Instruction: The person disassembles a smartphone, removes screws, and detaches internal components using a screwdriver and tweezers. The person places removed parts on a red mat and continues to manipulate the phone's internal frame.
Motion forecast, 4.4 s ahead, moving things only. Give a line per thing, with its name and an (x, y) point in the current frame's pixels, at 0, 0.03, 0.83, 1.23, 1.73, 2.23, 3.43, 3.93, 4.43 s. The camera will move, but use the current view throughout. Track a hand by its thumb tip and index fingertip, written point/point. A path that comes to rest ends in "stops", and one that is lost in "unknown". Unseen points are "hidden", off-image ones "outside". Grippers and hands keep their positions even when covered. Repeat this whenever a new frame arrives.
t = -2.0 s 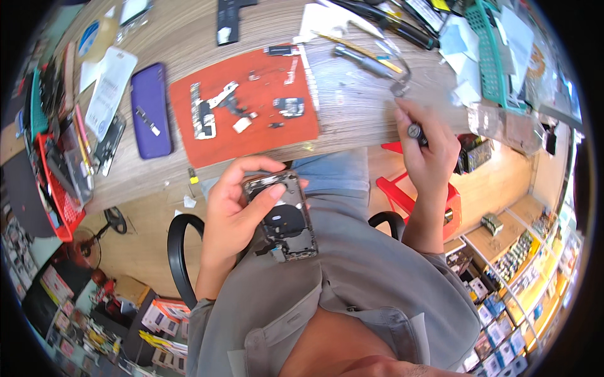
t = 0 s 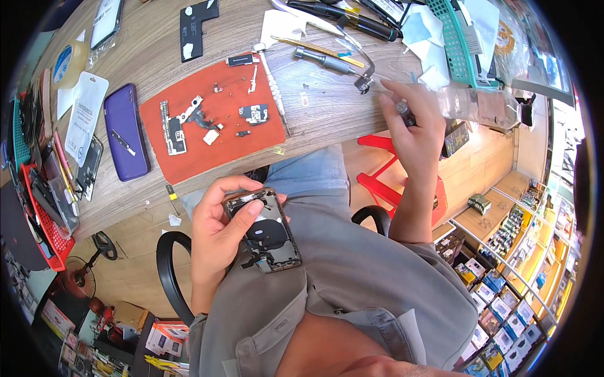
open smartphone housing: (263, 231) (264, 230) (271, 235) (317, 222) (334, 257) (331, 240) (326, 250) (326, 256) (326, 251)
silver precision screwdriver: (404, 111) (405, 110) (402, 93) (467, 128) (411, 243) (404, 252) (425, 235) (418, 251) (416, 242)
black flex cable: (366, 75) (366, 75) (379, 75) (393, 104) (354, 174) (378, 166) (359, 225) (353, 228) hidden
left hand: (257, 203)/(255, 185) (257, 203)/(255, 184) (262, 205)/(250, 175) (317, 185)/(328, 175) (349, 223)/(354, 199) (343, 210)/(343, 190) (342, 233)/(340, 216) (344, 231)/(338, 222) (342, 227)/(335, 223)
right hand: (385, 98)/(387, 84) (383, 97)/(385, 82) (395, 90)/(386, 79) (423, 115)/(427, 105) (393, 204)/(383, 193) (371, 203)/(363, 199) (371, 219)/(366, 211) (375, 221)/(360, 221) (373, 219)/(361, 220)

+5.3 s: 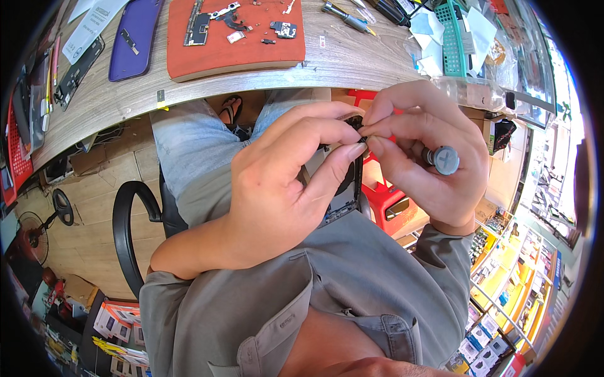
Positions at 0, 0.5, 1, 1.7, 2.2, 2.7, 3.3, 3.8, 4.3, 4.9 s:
open smartphone housing: (340, 179) (340, 178) (338, 177) (338, 174) (339, 171) (330, 169) (303, 170) (292, 171) (263, 178) (263, 179)
silver precision screwdriver: (440, 158) (441, 159) (437, 158) (431, 164) (428, 167) (423, 158) (399, 45) (392, 43) stops
black flex cable: hidden hidden hidden hidden hidden hidden (346, 138) (337, 140) (311, 134) (312, 130)
left hand: (350, 148)/(346, 134) (350, 147)/(347, 134) (349, 146)/(343, 132) (347, 142)/(342, 128) (344, 142)/(342, 124) (340, 137)/(338, 122) (308, 121)/(310, 115) (294, 124)/(296, 119) (258, 130)/(262, 122) (255, 135)/(256, 126)
right hand: (381, 144)/(377, 133) (381, 143)/(378, 132) (379, 138)/(376, 130) (375, 138)/(372, 128) (373, 136)/(370, 126) (369, 129)/(367, 111) (392, 44)/(398, 33) outside outside outside

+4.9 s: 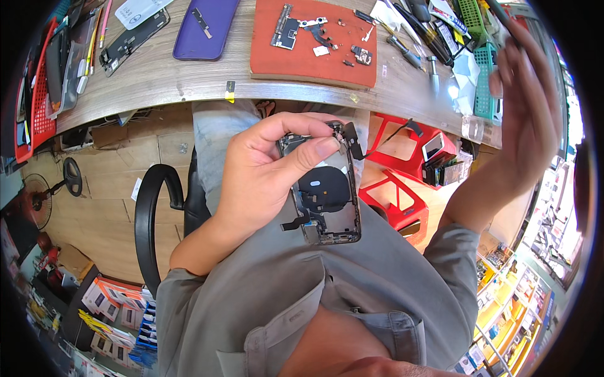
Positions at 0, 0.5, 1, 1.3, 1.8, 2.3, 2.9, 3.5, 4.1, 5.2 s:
open smartphone housing: (324, 186) (317, 183) (317, 175) (317, 175) (317, 176) (318, 173) (317, 167) (315, 165) (319, 166) (324, 177)
black flex cable: (374, 150) (362, 147) (359, 142) (359, 142) (359, 143) (358, 139) (360, 135) (360, 135) (360, 130) hidden
dark gray craft knife: (502, 19) (437, 181) (402, 181) (393, 187) (393, 186) (379, 198) (361, 207) (367, 204) (373, 203) (385, 162)
left hand: (324, 145)/(324, 137) (319, 151)/(319, 140) (320, 149)/(320, 136) (321, 150)/(320, 137) (323, 152)/(322, 137) (322, 148)/(321, 134) (318, 150)/(316, 133) (315, 150)/(314, 131) (317, 151)/(316, 135) (326, 160)/(327, 146)
right hand: (529, 62)/(511, 25) (458, 230)/(453, 184) (393, 218)/(408, 169) (378, 200)/(389, 168) (371, 197)/(386, 163) (347, 204)/(373, 174) (331, 204)/(360, 182) (335, 202)/(359, 171) (341, 200)/(363, 171) (346, 153)/(357, 124)

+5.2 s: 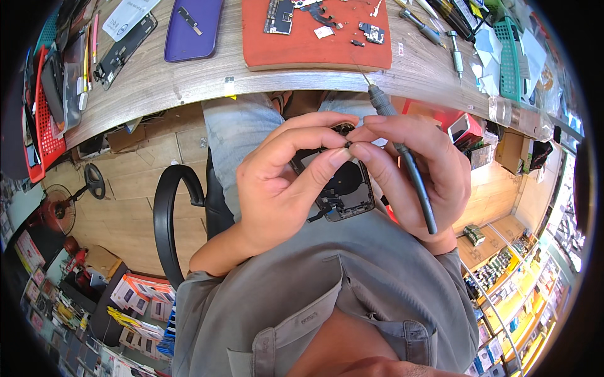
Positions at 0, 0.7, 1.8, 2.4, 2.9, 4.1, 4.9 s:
open smartphone housing: (340, 175) (341, 178) (345, 194) (347, 196) (346, 205) (340, 196) (338, 198)
dark gray craft knife: (408, 158) (413, 143) (457, 56) (493, 151) (433, 177) (422, 198) (421, 152)
left hand: (341, 157)/(342, 140) (344, 157)/(344, 141) (343, 156)/(349, 146) (353, 165)/(357, 157) (355, 178)/(358, 169) (350, 165)/(356, 155) (347, 161)/(354, 157)
right hand: (364, 148)/(373, 115) (371, 153)/(381, 112) (441, 42)/(445, 25) (461, 104)/(454, 80) (374, 173)/(371, 153) (370, 165)/(370, 150) (370, 161)/(368, 150)

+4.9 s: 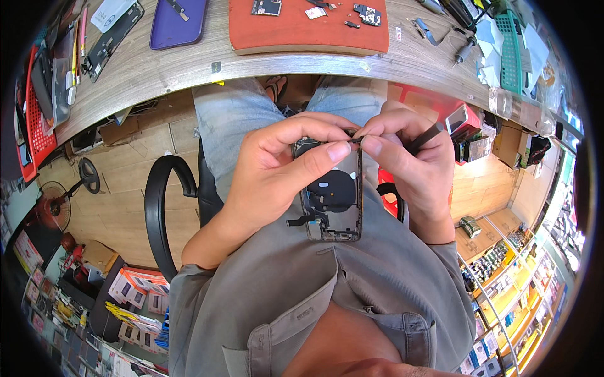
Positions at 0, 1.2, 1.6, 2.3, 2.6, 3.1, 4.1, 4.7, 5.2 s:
dark gray craft knife: (421, 140) (421, 162) (420, 192) (427, 186) (429, 178) (408, 199) (399, 190) (389, 207) (387, 211)
left hand: (341, 149)/(349, 145) (333, 149)/(344, 148) (344, 152)/(350, 143) (340, 159)/(348, 155) (341, 163)/(348, 158) (334, 169)/(329, 136) (337, 169)/(338, 155) (322, 159)/(322, 123) (331, 162)/(325, 124)
right hand: (366, 149)/(364, 138) (355, 159)/(362, 140) (363, 151)/(364, 138) (364, 159)/(362, 136) (369, 167)/(366, 150) (365, 167)/(369, 163) (357, 155)/(356, 148) (357, 161)/(353, 148) (358, 162)/(352, 150)

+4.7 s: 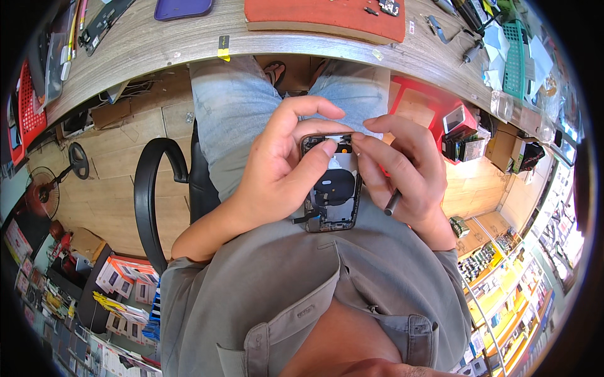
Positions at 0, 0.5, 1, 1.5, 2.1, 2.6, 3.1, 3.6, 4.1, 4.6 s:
dark gray craft knife: (394, 198) (392, 202) (401, 197) (417, 167) (411, 173) (409, 173) (410, 172) (411, 174) (414, 173) (414, 168)
left hand: (328, 145)/(329, 107) (337, 148)/(333, 109) (336, 151)/(330, 110) (337, 153)/(331, 113) (335, 152)/(327, 111) (337, 152)/(329, 109) stops

